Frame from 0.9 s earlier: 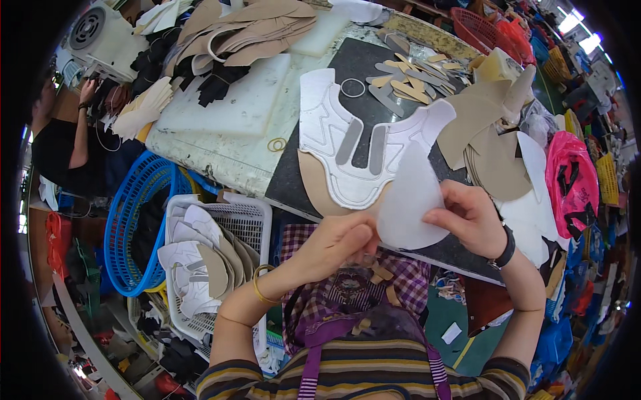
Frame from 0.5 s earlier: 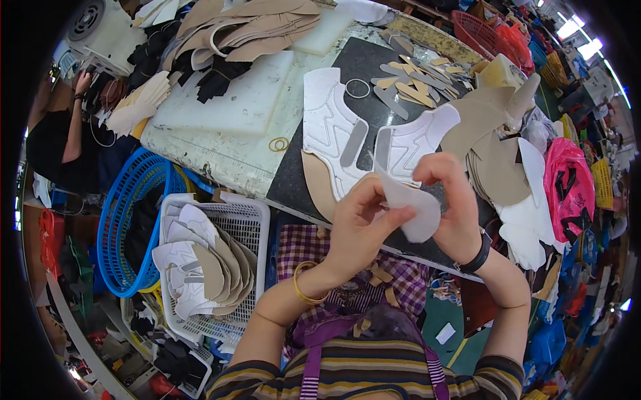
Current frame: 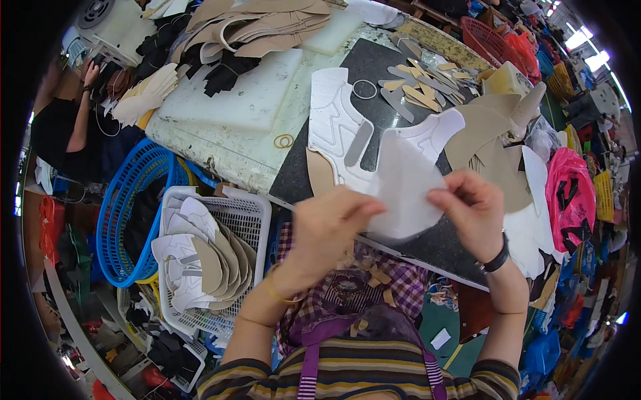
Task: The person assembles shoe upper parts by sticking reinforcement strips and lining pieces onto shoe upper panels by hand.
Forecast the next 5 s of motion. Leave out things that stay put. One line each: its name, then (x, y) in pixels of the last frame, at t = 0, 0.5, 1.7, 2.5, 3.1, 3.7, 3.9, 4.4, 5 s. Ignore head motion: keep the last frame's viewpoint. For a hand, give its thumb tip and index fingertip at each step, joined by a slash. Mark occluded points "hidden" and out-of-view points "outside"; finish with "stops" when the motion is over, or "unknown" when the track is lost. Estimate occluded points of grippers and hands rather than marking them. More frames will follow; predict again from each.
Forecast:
white shoe upper panel: (363, 180) (363, 180) (363, 180) (359, 184) hidden hidden hidden (311, 119) (367, 148)
white toe reinforcement piece: (406, 190) (383, 205) (364, 211) (357, 214) hidden hidden hidden hidden hidden
left hand: (372, 204)/(369, 202) (366, 258)/(380, 238) (346, 246)/(361, 213) (346, 224)/(352, 207) (362, 241)/(360, 224) (365, 181)/(363, 169) (374, 172)/(372, 162) (375, 210)/(373, 199) (392, 195)/(384, 193)
right hand: (429, 201)/(428, 191) (412, 231)/(407, 210) (387, 203)/(391, 209) (370, 236)/(365, 207) (376, 175)/(376, 165) (385, 199)/(384, 186) (390, 213)/(388, 200) (389, 228)/(385, 208) (413, 197)/(416, 188)

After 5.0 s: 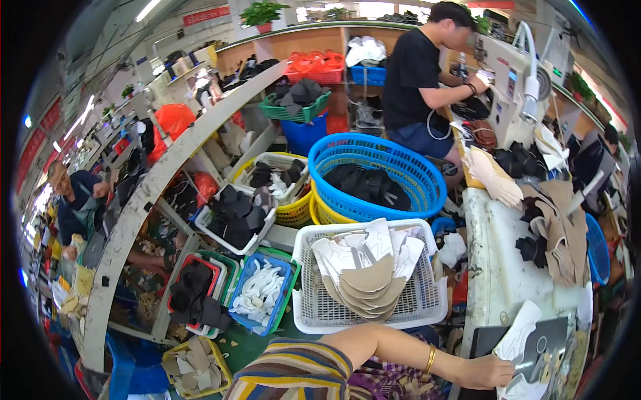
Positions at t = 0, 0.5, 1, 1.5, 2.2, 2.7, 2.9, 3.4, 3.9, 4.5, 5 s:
white shoe upper panel: (513, 362) (494, 376) (482, 376) (486, 371) (487, 378) (488, 382) (488, 382) (488, 382) (488, 382) (493, 379) (485, 366)
tan toe lining piece: hidden hidden hidden hidden hidden (484, 399) (513, 390) (488, 390) (478, 385) (481, 385) (466, 366)
white backing paper: hidden hidden hidden hidden hidden (510, 366) (546, 330) (560, 274) stops
left hand: (495, 391)/(496, 387) (475, 385)/(490, 386) (446, 387)/(463, 395) (459, 387)/(473, 393) outside/(470, 395) (494, 393)/(513, 364) (544, 374)/(551, 364) (498, 373)/(515, 360) (492, 355)/(504, 342) (446, 396)/(473, 392) (440, 382)/(447, 378)
right hand: outside outside/(487, 396) outside outside unknown

